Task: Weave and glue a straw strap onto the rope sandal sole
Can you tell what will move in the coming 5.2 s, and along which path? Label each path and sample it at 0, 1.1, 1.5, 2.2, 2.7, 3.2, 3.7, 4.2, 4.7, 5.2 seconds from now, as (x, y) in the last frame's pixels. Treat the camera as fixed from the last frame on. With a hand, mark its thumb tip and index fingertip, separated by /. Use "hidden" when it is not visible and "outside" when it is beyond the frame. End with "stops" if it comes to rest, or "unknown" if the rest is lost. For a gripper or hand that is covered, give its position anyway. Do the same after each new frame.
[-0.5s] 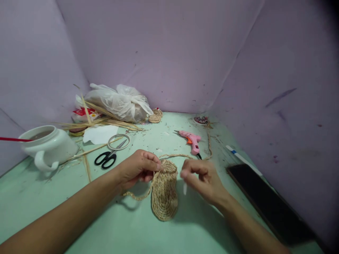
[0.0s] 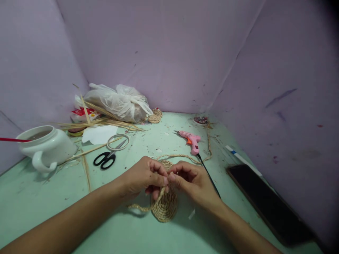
braided straw cord: (157, 200) (167, 170) (171, 161) (169, 154) (164, 167) (164, 168) (166, 202) (168, 201) (151, 184) (164, 180)
coiled rope sandal sole: (166, 201) (166, 201) (166, 201) (166, 201) (166, 201) (166, 201) (166, 201) (166, 201) (166, 201) (167, 189)
left hand: (170, 182)/(167, 183) (164, 175)/(161, 178) (158, 173)/(158, 175) (151, 155)/(148, 164) (147, 160)/(146, 167) (152, 165)/(149, 170) (153, 202)/(158, 210) (153, 195)/(153, 204) (137, 177)/(136, 185) (155, 178)/(154, 184)
right hand: (169, 175)/(168, 174) (176, 168)/(173, 175) (186, 156)/(187, 159) (197, 146)/(189, 147) (189, 152)/(178, 164) (179, 179)/(177, 186) (174, 212)/(170, 210) (176, 214)/(177, 215) (181, 182)/(183, 183) (169, 174)/(173, 169)

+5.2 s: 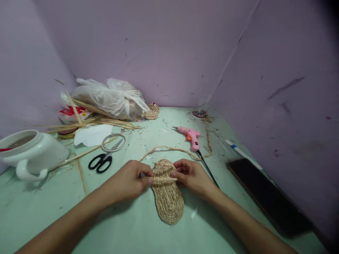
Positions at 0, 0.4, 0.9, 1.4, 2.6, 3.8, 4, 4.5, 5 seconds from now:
braided straw cord: (163, 181) (163, 179) (162, 178) (164, 177) (166, 171) (168, 171) (167, 170) (162, 168) (159, 169)
left hand: (154, 180)/(153, 185) (151, 180)/(148, 188) (156, 178)/(152, 186) (161, 175)/(155, 183) (161, 172)/(157, 180) (161, 173)/(160, 179) (160, 172)/(159, 178) (155, 168)/(155, 173) (150, 170)/(147, 173)
right hand: (169, 174)/(173, 168) (168, 176)/(174, 167) (168, 181)/(168, 167) (170, 183)/(167, 167) (171, 176)/(169, 166) (173, 173)/(169, 164) (170, 175)/(168, 166) (171, 169)/(168, 169) (171, 168)/(170, 170)

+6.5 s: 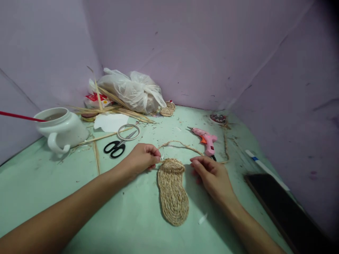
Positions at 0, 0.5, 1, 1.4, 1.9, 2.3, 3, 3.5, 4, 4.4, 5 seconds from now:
braided straw cord: (171, 167) (175, 166) (178, 167) (176, 168) stops
pink hot glue gun: (207, 139) (207, 139) (208, 136) (205, 136) (231, 129) (227, 176) (227, 181) (242, 180) (219, 189) (216, 187) (215, 188)
left hand: (160, 161)/(160, 159) (171, 162)/(165, 164) (173, 164)/(170, 169) (173, 165)/(167, 170) (172, 164)/(168, 171) (172, 165)/(166, 171) (169, 164)/(163, 170) stops
right hand: (193, 160)/(189, 163) (186, 174)/(182, 174) (216, 149)/(214, 149) (205, 142)/(211, 148) (225, 141)/(225, 140) (235, 192)/(232, 189) (250, 194)/(233, 189) (249, 200)/(231, 188) (229, 203)/(234, 218) (226, 201)/(234, 217) (225, 202)/(233, 218)

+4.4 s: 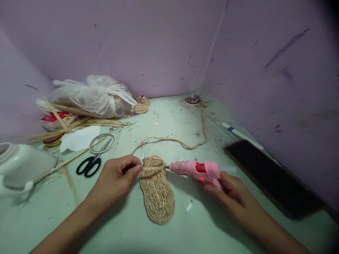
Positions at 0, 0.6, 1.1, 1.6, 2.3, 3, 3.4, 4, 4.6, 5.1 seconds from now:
braided straw cord: (151, 169) (151, 169) (151, 169) (151, 169) (151, 168) (154, 167) (158, 163) (140, 160) (133, 167) (133, 168)
pink hot glue gun: (199, 171) (198, 172) (199, 172) (198, 125) (192, 131) stops
left hand: (141, 166)/(140, 173) (141, 166)/(140, 173) (141, 166)/(141, 173) (142, 167)/(141, 174) (142, 165)/(141, 172) (147, 164)/(144, 172) (151, 162)/(150, 170) (152, 188)/(158, 185) (154, 208)/(161, 200) (154, 210)/(161, 201)
right hand: (205, 183)/(216, 196) (204, 184)/(215, 197) (206, 183)/(209, 191) (199, 131)/(196, 136) (159, 183)/(168, 177) (161, 185)/(169, 179) (168, 163)/(163, 161) (165, 167)/(164, 168) stops

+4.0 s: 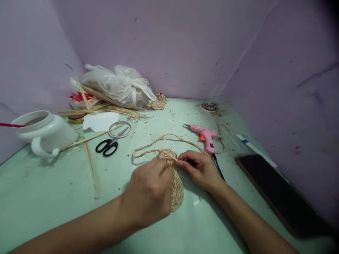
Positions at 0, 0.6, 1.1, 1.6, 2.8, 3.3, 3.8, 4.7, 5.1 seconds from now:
braided straw cord: (156, 150) (147, 156) (147, 157) (147, 156) (149, 162) (157, 158) (148, 165) (159, 156) (160, 157)
left hand: (168, 175)/(173, 175) (166, 194)/(172, 189) (165, 196)/(171, 190) (166, 198)/(172, 190) (166, 197)/(171, 189) (160, 177)/(164, 179) (137, 165)/(144, 160) (150, 160)/(149, 163) (152, 159)/(151, 162)
right hand: (179, 161)/(177, 162) (178, 163)/(178, 165) (178, 162)/(177, 163) (177, 163)/(178, 163) (176, 165)/(177, 164) (181, 164)/(177, 162) (190, 157)/(188, 157) (179, 160)/(175, 159) (175, 161)/(173, 155)

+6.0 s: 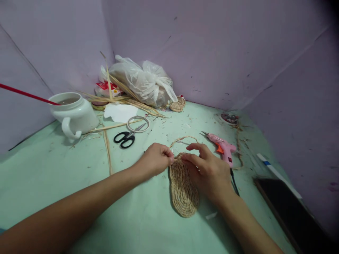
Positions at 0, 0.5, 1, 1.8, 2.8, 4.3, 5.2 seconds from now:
braided straw cord: (177, 157) (176, 160) (177, 159) (181, 161) (176, 155) (180, 142) (184, 143)
black-handled scissors: (128, 136) (128, 136) (128, 136) (128, 136) (128, 136) (132, 122) (160, 148)
left hand: (172, 162)/(173, 164) (168, 162)/(168, 167) (169, 161)/(169, 165) (170, 161)/(169, 166) (171, 157)/(174, 160) (129, 124)/(133, 125) (164, 145)/(169, 149)
right hand: (187, 159)/(181, 158) (190, 159)/(183, 158) (190, 159)/(184, 159) (223, 149)/(229, 154) (179, 161)/(175, 164) (193, 147)/(189, 151) (194, 147)/(189, 150)

